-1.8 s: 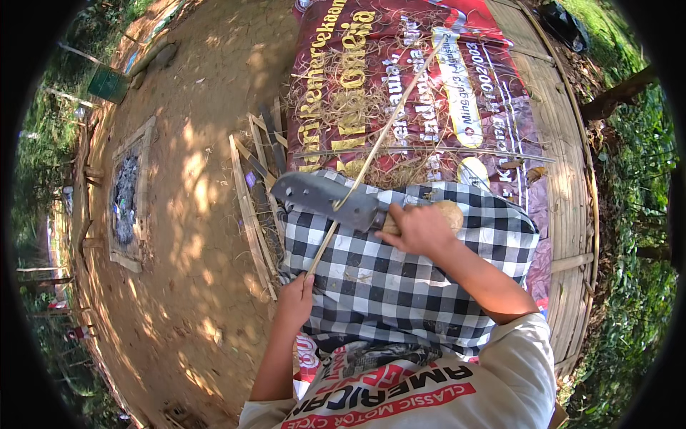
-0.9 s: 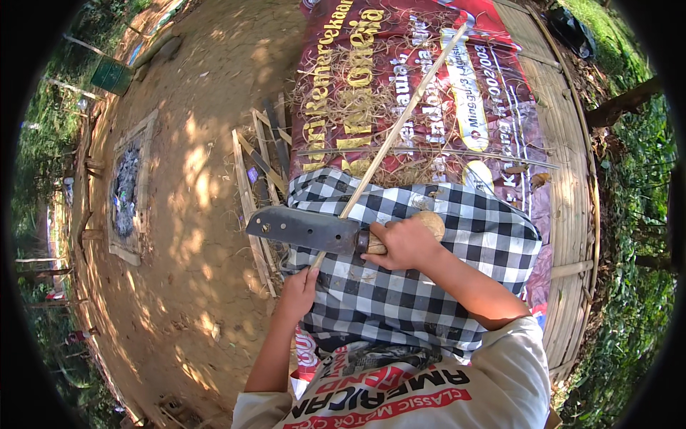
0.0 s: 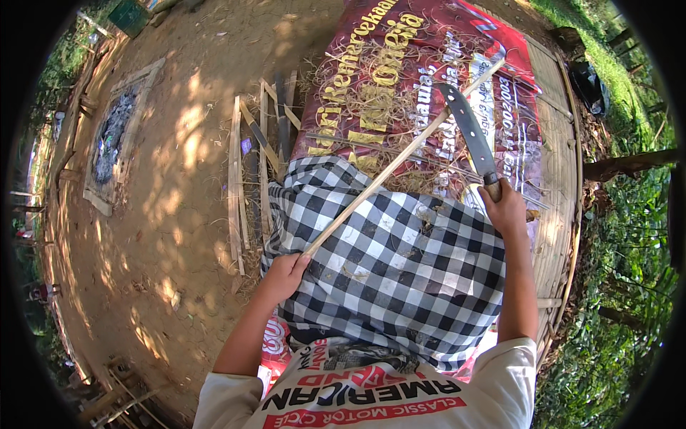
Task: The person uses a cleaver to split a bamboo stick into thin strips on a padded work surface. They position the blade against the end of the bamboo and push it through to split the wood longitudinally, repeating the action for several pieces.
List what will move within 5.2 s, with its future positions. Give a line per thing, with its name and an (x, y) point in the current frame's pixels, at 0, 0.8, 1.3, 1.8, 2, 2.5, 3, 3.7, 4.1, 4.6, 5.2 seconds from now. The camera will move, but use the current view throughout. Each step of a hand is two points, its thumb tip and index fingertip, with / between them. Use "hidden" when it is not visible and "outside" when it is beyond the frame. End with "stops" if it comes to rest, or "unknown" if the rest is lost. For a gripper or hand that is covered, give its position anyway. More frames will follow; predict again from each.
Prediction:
cleaver with wooden handle: (478, 148) (345, 218) (338, 223) (338, 217) (435, 148) (342, 209) (331, 227) (362, 188) (382, 178) (390, 168) (393, 161)
long thin bamboo strip: (401, 158) (401, 152) (396, 147) (394, 146) (395, 150) (395, 144) (401, 145) (393, 147) (399, 147) (401, 144) (399, 140)
right hand: (479, 188)/(497, 187) (373, 244)/(392, 223) (362, 249)/(386, 230) (366, 240)/(391, 225) (432, 186)/(452, 189) (368, 239)/(390, 220) (360, 249)/(384, 232) (378, 223)/(403, 216) (397, 207)/(418, 202) (407, 201)/(427, 194) (406, 197)/(427, 191)

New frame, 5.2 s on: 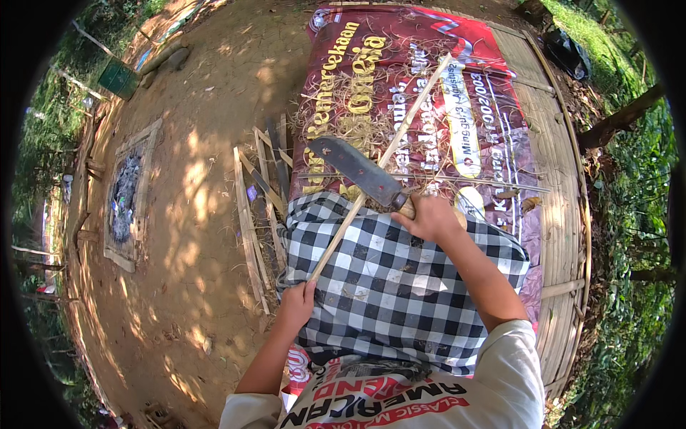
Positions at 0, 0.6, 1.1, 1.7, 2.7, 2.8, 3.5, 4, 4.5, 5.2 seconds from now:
cleaver with wooden handle: (377, 184) (380, 186) (390, 181) (373, 200) (383, 177) (357, 217) (373, 190) (378, 182) (416, 158) (430, 178)
long thin bamboo strip: (382, 163) (384, 161) (388, 161) (387, 167) (389, 156) (384, 161) (384, 162) (375, 167) (388, 169) (398, 176)
left hand: (313, 281)/(309, 291) (313, 286)/(310, 293) (309, 288)/(305, 295) (306, 286)/(300, 297) (302, 286)/(298, 294) (300, 287)/(296, 295) (303, 286)/(299, 293) (310, 286)/(304, 294) (314, 288)/(307, 291) (316, 289)/(308, 293)
right hand: (394, 215)/(416, 206) (402, 222)/(423, 211) (410, 214)/(430, 206) (397, 226)/(415, 213) (401, 208)/(418, 198) (390, 235)/(407, 218) (408, 217)/(416, 202) (415, 209)/(415, 184) (416, 198)/(421, 196) (442, 228)/(442, 222)

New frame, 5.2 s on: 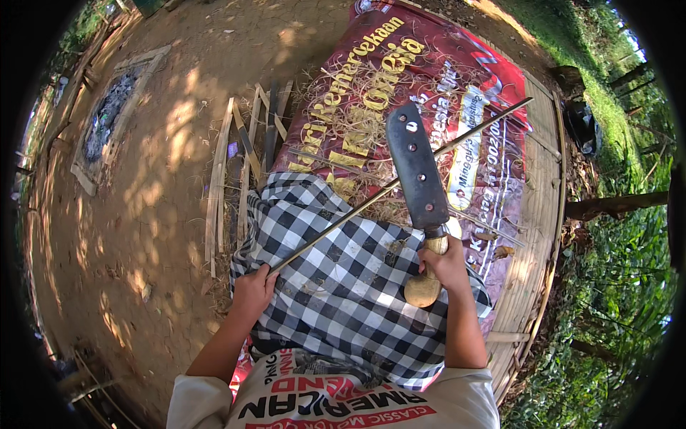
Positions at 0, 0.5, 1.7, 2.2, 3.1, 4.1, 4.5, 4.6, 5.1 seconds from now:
cleaver with wooden handle: (426, 199) (395, 215) (376, 236) (411, 219) (352, 242) (336, 262) (404, 265) (419, 273) (454, 293)
long thin bamboo strip: (392, 186) (391, 195) (386, 185) (388, 190) (390, 192) (383, 181) (321, 149) (301, 139) (294, 187)
left hand: (275, 273)/(266, 275) (276, 276)/(266, 277) (268, 271)/(259, 274) (279, 256)/(268, 258) (280, 256)/(269, 258) (281, 254)/(271, 256) (288, 234)/(286, 249) (302, 218)/(302, 238) (370, 254)/(379, 257)
right hand: (421, 252)/(423, 246) (396, 266)/(398, 260) (381, 287)/(381, 276) (392, 273)/(394, 267) (362, 288)/(362, 277) (342, 310)/(344, 304) (374, 318)/(382, 310) (381, 320)/(390, 315) (403, 324)/(414, 314)

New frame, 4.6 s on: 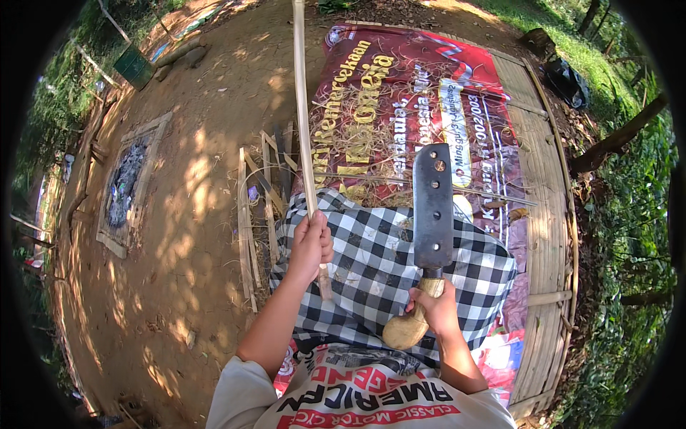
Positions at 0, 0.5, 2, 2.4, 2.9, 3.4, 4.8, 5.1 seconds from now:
cleaver with wooden handle: (433, 240) (471, 251) (542, 237) (402, 253) (422, 243) (432, 230) (479, 206) (469, 220)
long thin bamboo strip: (305, 150) (307, 184) (386, 192) (401, 221) (359, 270) (357, 268) (360, 235) (338, 230)
left hand: (319, 212)/(323, 229) (381, 226)/(389, 229) (320, 256)/(311, 261) (352, 271)/(345, 277) (341, 293)/(333, 302) (334, 297)/(329, 302) (321, 282)/(318, 287) (308, 271)/(305, 279)
right hand: (410, 292)/(418, 287) (432, 292)/(440, 281) (500, 268)/(516, 258) (436, 298)/(443, 271) (456, 270)/(454, 247) (451, 264)/(463, 237) (489, 232)/(505, 221) (477, 243)/(493, 228)

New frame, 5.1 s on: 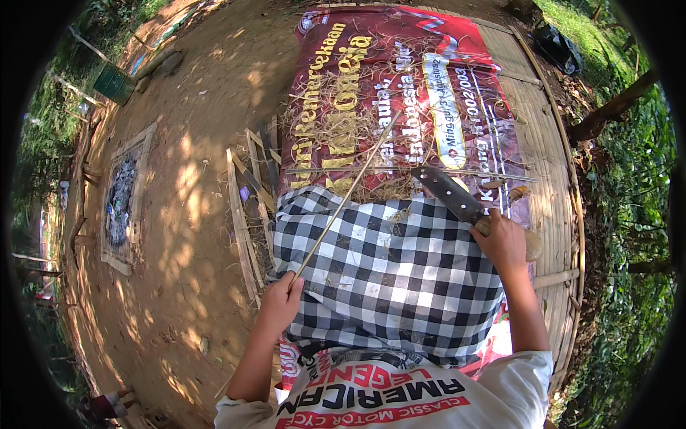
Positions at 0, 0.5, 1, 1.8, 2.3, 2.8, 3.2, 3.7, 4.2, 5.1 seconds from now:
cleaver with wooden handle: (465, 206) (477, 190) (421, 185) (333, 233) (327, 237) (313, 251) (318, 249) (341, 215) (305, 255) (335, 242)
long thin bamboo strip: (325, 231) (311, 250) (304, 257) (309, 261) (310, 262) (314, 255) (306, 270) (314, 252) (319, 243) (328, 225)
left hand: (299, 278)/(298, 285) (296, 272)/(293, 278) (300, 270)/(294, 276) (298, 277)/(294, 286) (295, 279)/(293, 286) (302, 278)/(296, 285) (295, 293)/(285, 304) (299, 282)/(293, 301) (306, 273)/(299, 289) (306, 270)/(298, 295)
right hand: (475, 230)/(492, 213) (487, 223)/(505, 218) (437, 232)/(454, 219) (356, 257)/(375, 237) (351, 257)/(368, 240) (338, 274)/(352, 252) (340, 274)/(356, 253) (353, 257)/(367, 244) (332, 280)/(343, 259) (365, 257)/(375, 232)

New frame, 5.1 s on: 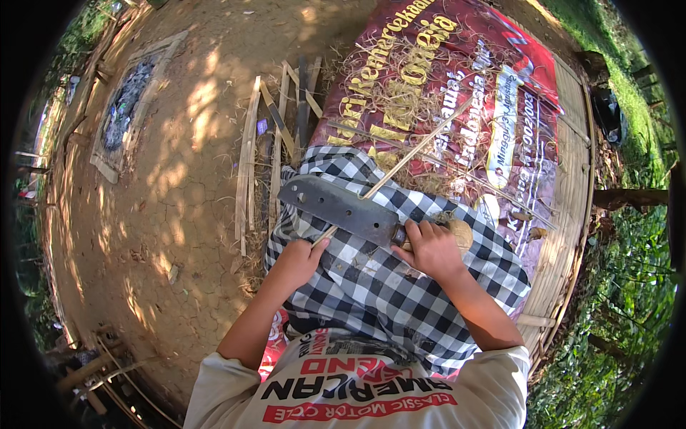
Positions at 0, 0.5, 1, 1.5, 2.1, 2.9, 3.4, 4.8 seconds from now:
cleaver with wooden handle: (369, 220) (419, 183) (360, 208) (427, 171) (363, 194) (371, 182) (461, 140) (382, 177)
long thin bamboo strip: (364, 198) (366, 194) (369, 187) (364, 194) (372, 178) (378, 164) (379, 176) (364, 190)
left hand: (327, 240)/(308, 262) (326, 238)/(306, 260) (324, 237)/(306, 257) (323, 237)/(303, 260) (321, 237)/(302, 255) (316, 233)/(296, 252) stops
right hand: (395, 247)/(414, 224) (430, 223)/(451, 215) (381, 234)/(402, 217) (439, 204)/(460, 195) (387, 215)/(410, 202) (388, 211)/(409, 199) (462, 169)/(477, 173) (426, 199)/(427, 187)

